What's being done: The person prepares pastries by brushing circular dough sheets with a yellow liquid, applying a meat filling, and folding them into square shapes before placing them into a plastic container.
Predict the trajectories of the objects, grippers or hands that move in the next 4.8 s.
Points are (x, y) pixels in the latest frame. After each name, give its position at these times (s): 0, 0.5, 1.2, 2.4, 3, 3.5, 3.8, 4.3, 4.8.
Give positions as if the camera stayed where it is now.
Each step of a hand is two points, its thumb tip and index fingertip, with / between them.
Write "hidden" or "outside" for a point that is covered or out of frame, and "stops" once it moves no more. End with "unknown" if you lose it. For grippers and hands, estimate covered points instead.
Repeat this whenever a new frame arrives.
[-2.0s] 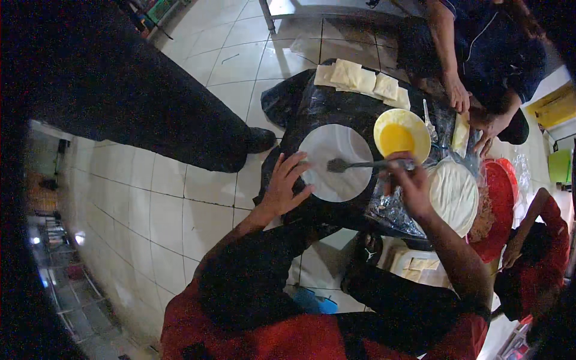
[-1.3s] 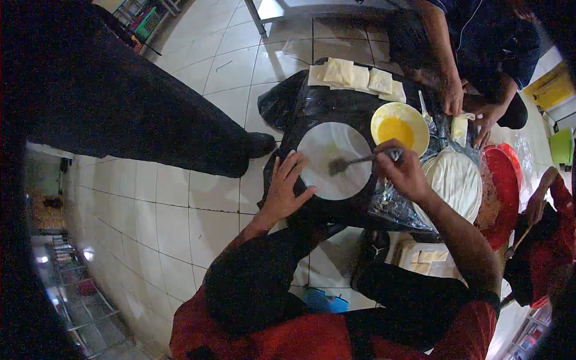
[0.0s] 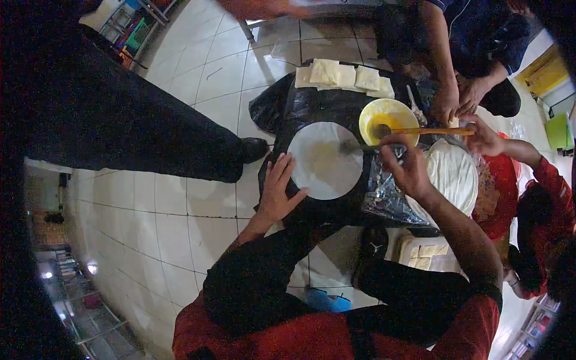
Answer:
grey pastry brush: (369, 148) (407, 127) (409, 137) stops
round dough sheet: (450, 178) (450, 178) (450, 178) (448, 182) (469, 179) (384, 212) (365, 222) (340, 202) (327, 211)
right hand: (382, 151)/(381, 147) (431, 127)/(429, 123) (443, 195)/(446, 189) (448, 194)/(449, 190) (489, 181)/(490, 173) (398, 186)/(397, 188) (368, 203)/(365, 206) (344, 219)/(348, 185) (349, 215)/(347, 203)

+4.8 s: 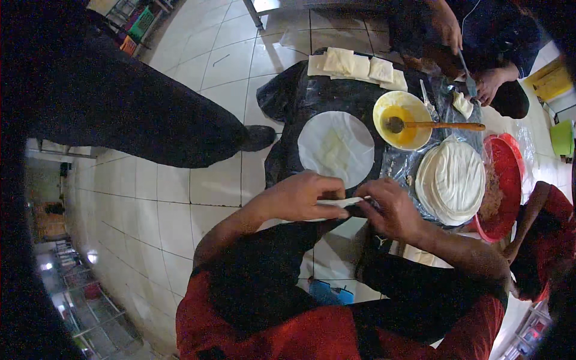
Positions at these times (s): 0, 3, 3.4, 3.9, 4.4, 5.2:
round dough sheet: (340, 202) (338, 149) stops
metal spoon: (428, 101) hidden hidden hidden (522, 178) (463, 179)
right hand: (361, 208)/(359, 195) (533, 131)/(527, 115) (451, 69)/(448, 62) (418, 76)/(415, 70) (544, 191)/(542, 190) (465, 189)/(464, 186)

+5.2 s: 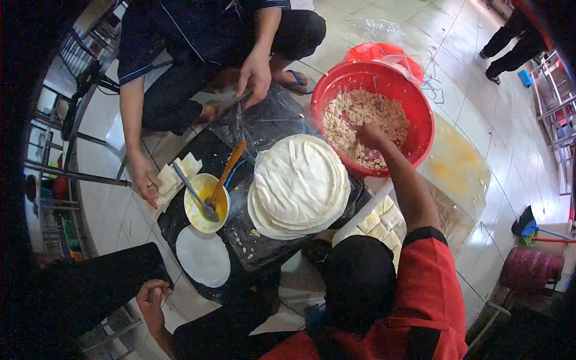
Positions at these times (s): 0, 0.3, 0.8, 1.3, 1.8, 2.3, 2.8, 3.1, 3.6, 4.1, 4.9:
metal spoon: (356, 129) (360, 140) (387, 121) (286, 208) (208, 238) (217, 232) (204, 243) (207, 244) (330, 156) hidden hidden
left hand: (158, 288)/(162, 286) (162, 292)/(166, 291) (188, 303)/(189, 298) (217, 284)/(208, 276) (227, 283)/(217, 274) (228, 282)/(219, 272) (226, 282)/(216, 274) (226, 282)/(217, 274) (223, 285)/(214, 276) (221, 285)/(214, 276) (194, 248)/(191, 244)
right hand: (360, 138)/(357, 136) (366, 138)/(361, 139) (406, 114)/(401, 115) (294, 190)/(297, 190) (225, 234)/(216, 231) (236, 230)/(225, 229) (223, 242)/(214, 241) (225, 242)/(215, 241) (356, 154)/(357, 157) (365, 126)/(370, 125) (228, 274)/(209, 265)

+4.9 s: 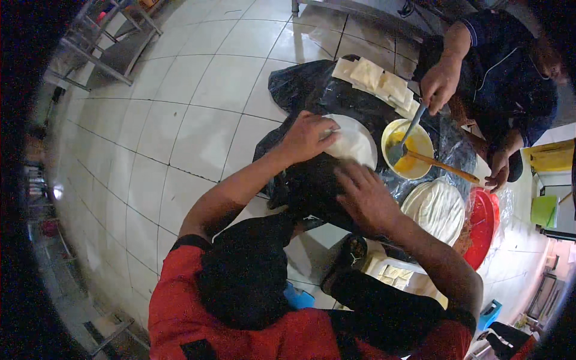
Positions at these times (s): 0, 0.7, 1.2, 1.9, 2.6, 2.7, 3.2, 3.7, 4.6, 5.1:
grey pastry brush: (409, 133) (409, 133) (407, 149) (361, 152) (357, 156) (368, 164) (383, 185) (379, 176) (375, 173) (340, 146)
left hand: (335, 139)/(334, 131) (336, 171)/(344, 147) (330, 174)/(341, 148) (310, 159)/(316, 138) (313, 154)/(316, 139) (315, 150)/(318, 135) (348, 131)/(351, 123) (336, 157)/(340, 151) (329, 162)/(335, 151) (306, 138)/(309, 128)
right hand: (345, 198)/(343, 172) (390, 171)/(383, 155) (420, 147)/(419, 137) (384, 164)/(375, 152) (378, 171)/(374, 163) (391, 178)/(388, 172) (402, 203)/(399, 195) (398, 197)/(395, 188) (397, 193)/(387, 179) (359, 165)/(350, 151)

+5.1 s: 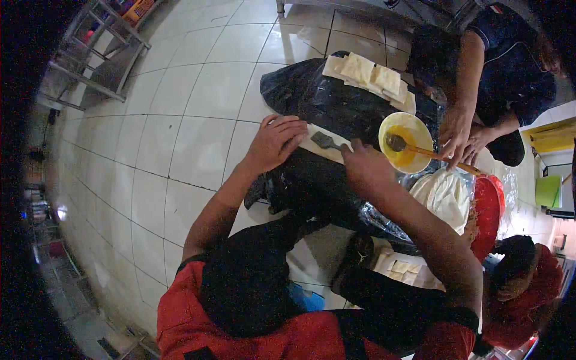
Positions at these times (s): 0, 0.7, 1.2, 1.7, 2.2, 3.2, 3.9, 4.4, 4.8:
grey pastry brush: (335, 146) (407, 160) (406, 154) (319, 148) (324, 148) (402, 163) stops
round dough sheet: (324, 143) (324, 143) (324, 143) (324, 143) (324, 143) (345, 152) (353, 152) stops
left hand: (300, 140)/(303, 130) (304, 145)/(312, 132) (296, 144)/(304, 130) (292, 133)/(299, 120) (295, 132)/(299, 120) (296, 123)/(292, 120) (318, 133)/(320, 124) (318, 132)/(318, 127) (329, 150)/(331, 137)
right hand: (356, 163)/(346, 149) (425, 171)/(420, 165) (426, 170)/(420, 162) (346, 162)/(336, 150) (346, 165)/(337, 150) (344, 208)/(348, 200) (334, 173)/(335, 150) (326, 175)/(320, 153) (360, 172)/(362, 148)

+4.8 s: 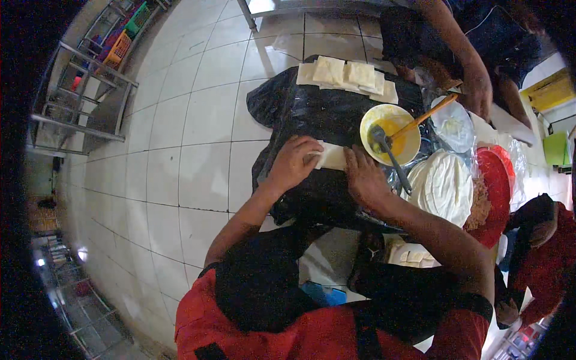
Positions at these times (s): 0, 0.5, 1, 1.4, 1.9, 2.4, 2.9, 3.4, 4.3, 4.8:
round dough sheet: (333, 157) (322, 165) (328, 176) (329, 180) (332, 182) (325, 178) (324, 176) (351, 172) (370, 194) (523, 330)
left hand: (318, 157)/(317, 144) (319, 164)/(316, 146) (323, 170)/(321, 159) (325, 173)/(327, 164) (322, 181)/(341, 177) (324, 175)/(332, 169) (321, 182)/(329, 176) (295, 175)/(311, 170) (312, 169)/(318, 153) (409, 178)/(416, 145)
right hand: (354, 172)/(351, 148) (345, 164)/(352, 157) (351, 181)/(359, 183) (352, 177)/(357, 172) (357, 177)/(359, 172) (349, 171)/(349, 166) (348, 178)/(346, 167) (336, 194)/(325, 180) (326, 159)/(323, 157) (420, 191)/(429, 158)

